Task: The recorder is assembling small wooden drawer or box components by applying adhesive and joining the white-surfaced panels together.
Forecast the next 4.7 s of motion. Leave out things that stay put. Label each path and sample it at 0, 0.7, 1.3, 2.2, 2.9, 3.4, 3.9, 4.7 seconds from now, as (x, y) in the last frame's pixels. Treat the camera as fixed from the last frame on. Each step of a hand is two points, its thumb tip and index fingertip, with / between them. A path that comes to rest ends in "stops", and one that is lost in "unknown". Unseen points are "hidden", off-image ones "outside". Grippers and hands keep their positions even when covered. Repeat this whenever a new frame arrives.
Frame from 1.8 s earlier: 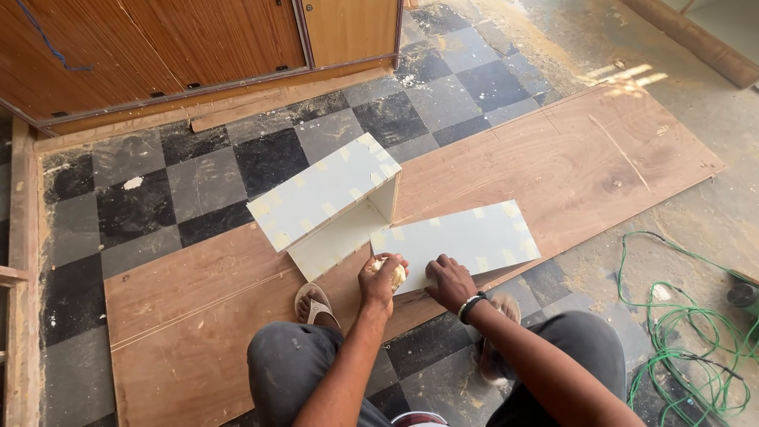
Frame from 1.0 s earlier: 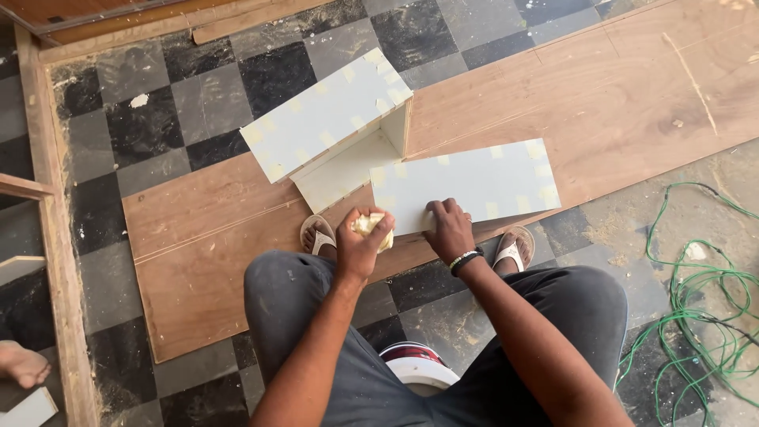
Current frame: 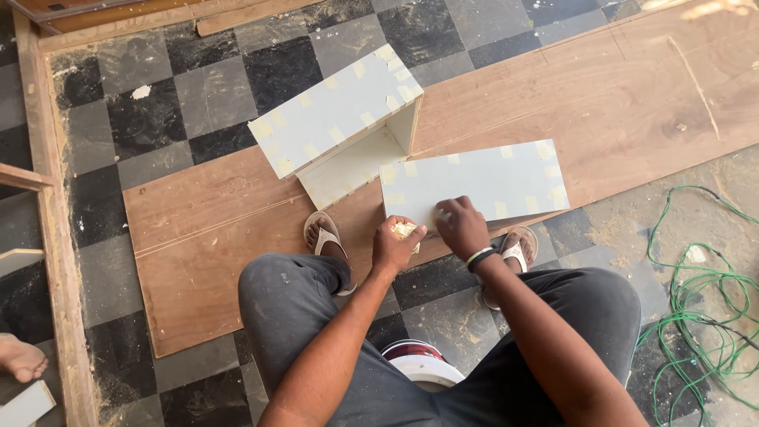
left hand: (425, 228)/(413, 228) (426, 229)/(411, 228) (425, 232)/(411, 231) (425, 222)/(427, 209) (426, 242)/(420, 231) (425, 243)/(418, 231) (426, 243)/(418, 231) (426, 242)/(412, 215)
right hand: (437, 220)/(439, 210) (442, 209)/(447, 211) (437, 208)/(442, 210) (430, 224)/(426, 229) (432, 231)/(431, 209) (431, 230)/(430, 207) (435, 225)/(434, 206) (441, 219)/(444, 224)

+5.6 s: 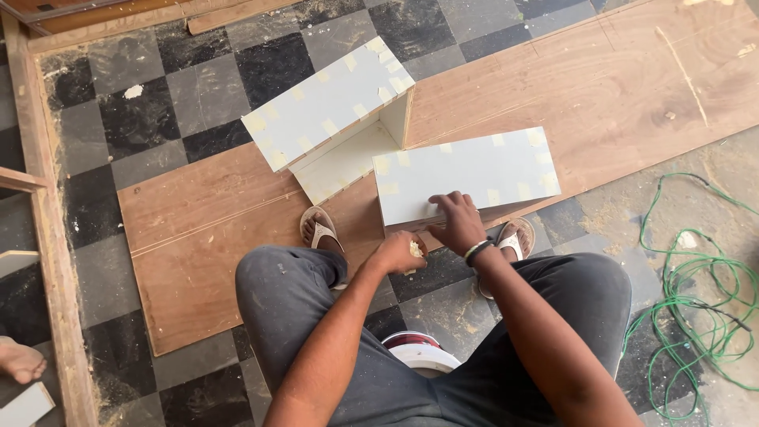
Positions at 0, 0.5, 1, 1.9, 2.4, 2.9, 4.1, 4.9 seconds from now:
crumpled wad of masking tape: (415, 250) (407, 220) (408, 221) (409, 221) (412, 226) (405, 221) (398, 226) (397, 223)
left hand: (422, 265)/(422, 253) (422, 226)/(415, 214) (422, 228)/(415, 215) (423, 228)/(415, 218) (428, 238)/(427, 228) (424, 224)/(418, 220) (412, 224)/(412, 222) (411, 220)/(410, 218)
right hand: (430, 226)/(432, 201) (431, 222)/(435, 209) (432, 223)/(435, 215) (432, 227)/(435, 233) (441, 214)/(435, 213) (446, 210)/(440, 208) (434, 219)/(433, 218) (436, 230)/(434, 217)

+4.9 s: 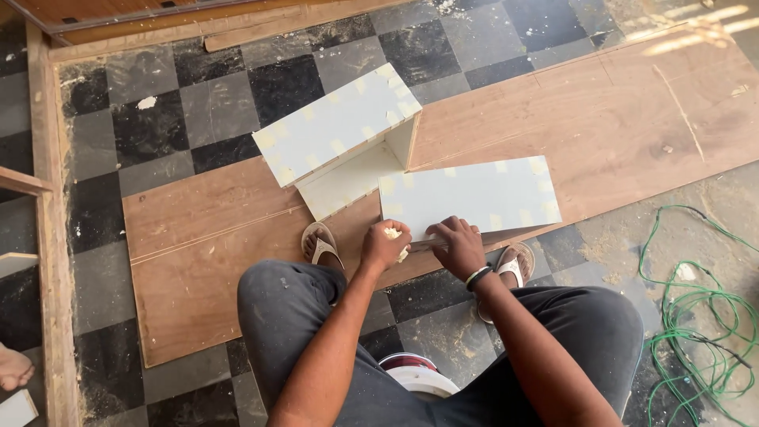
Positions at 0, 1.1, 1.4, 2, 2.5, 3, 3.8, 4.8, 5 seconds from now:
crumpled wad of masking tape: (395, 237) (399, 239) (399, 239) (402, 239) (405, 244) (421, 239) (415, 250) (413, 264) (413, 263)
left hand: (408, 235)/(408, 233) (413, 239)/(410, 235) (413, 239)/(409, 235) (416, 237)/(413, 232) (420, 234)/(423, 233) (445, 240)/(440, 246) (426, 234)/(424, 242) (410, 237)/(416, 245) (410, 237)/(416, 245)
right hand: (433, 246)/(431, 233) (430, 236)/(431, 236) (430, 239)/(431, 237) (429, 240)/(431, 239) (443, 226)/(437, 222) (464, 228)/(453, 230) (467, 225)/(468, 222) (469, 215)/(474, 219) (468, 217)/(473, 219)

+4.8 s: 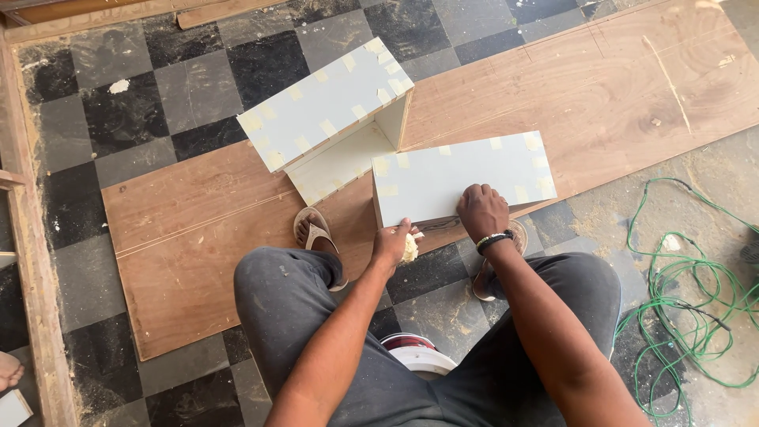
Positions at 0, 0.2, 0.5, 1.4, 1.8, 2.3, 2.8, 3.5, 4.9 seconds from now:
crumpled wad of masking tape: (410, 247) (410, 246) (409, 246) (405, 248) (405, 249) (412, 255) (415, 250) (392, 238) (428, 258)
left hand: (406, 220)/(412, 227) (406, 220)/(412, 228) (406, 219)/(412, 226) (406, 220)/(412, 231) (405, 221)/(410, 232) (425, 243)/(430, 233) (429, 229)/(432, 233) (391, 211)/(395, 224) (437, 236)/(439, 245)
right hand: (465, 195)/(471, 199) (464, 196)/(469, 199) (466, 198)/(469, 199) (461, 225)/(465, 228) (456, 237)/(456, 226) (427, 248)/(431, 243) (442, 239)/(437, 243) (529, 187)/(556, 196) (468, 236)/(484, 214)

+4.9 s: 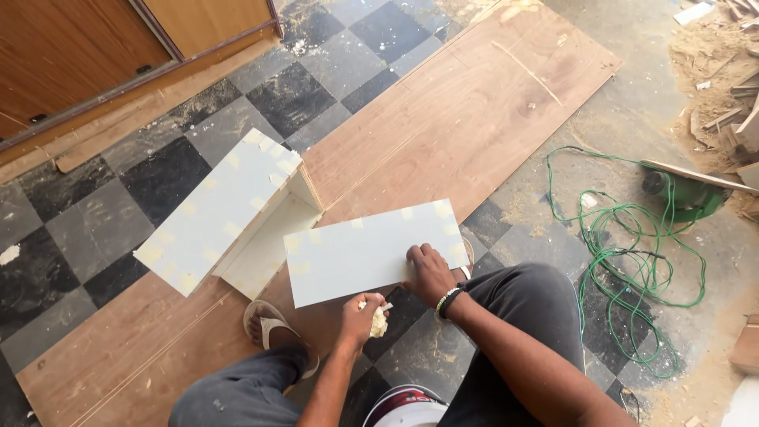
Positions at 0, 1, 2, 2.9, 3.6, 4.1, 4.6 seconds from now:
left hand: (378, 295)/(384, 302) (382, 296)/(386, 302) (382, 296)/(386, 302) (375, 292)/(375, 299) (376, 293)/(376, 297) (397, 309)/(397, 315) (384, 292)/(382, 306)
right hand: (404, 285)/(410, 260) (404, 283)/(405, 263) (405, 256)/(409, 258) (406, 267)/(404, 260) (409, 322)/(423, 321) (395, 311)/(395, 309) (414, 276)/(413, 260)

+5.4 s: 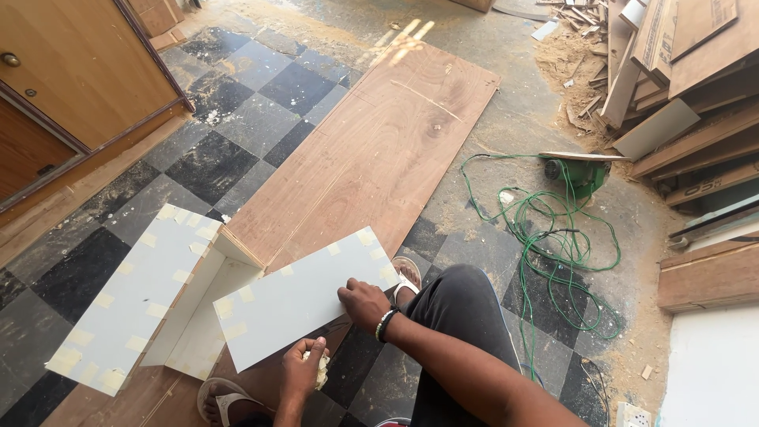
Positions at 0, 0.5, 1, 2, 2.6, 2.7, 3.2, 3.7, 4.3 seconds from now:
white laminated wooden drawer box: (306, 299) (306, 299) (306, 299) (303, 301) (313, 299) (309, 296) (309, 297) (317, 309) (301, 281)
crumpled wad of masking tape: (319, 369) (318, 367) (316, 368) (290, 376) (284, 362) (290, 356) (305, 363) (287, 349) (287, 360)
left hand: (322, 338)/(325, 352) (319, 338)/(322, 351) (316, 338)/(321, 349) (272, 348)/(285, 358) (265, 338)/(269, 341) (275, 332)/(266, 334) (301, 335)/(288, 333) (294, 323)/(276, 314) (282, 329)/(290, 345)
right hand: (346, 298)/(346, 298) (345, 302)/(348, 299) (352, 319)/(359, 319) (363, 258)/(383, 234) (388, 284)/(391, 294) (386, 299)/(394, 309) (359, 281)/(374, 265) (356, 312)/(373, 330) (346, 282)/(354, 259)

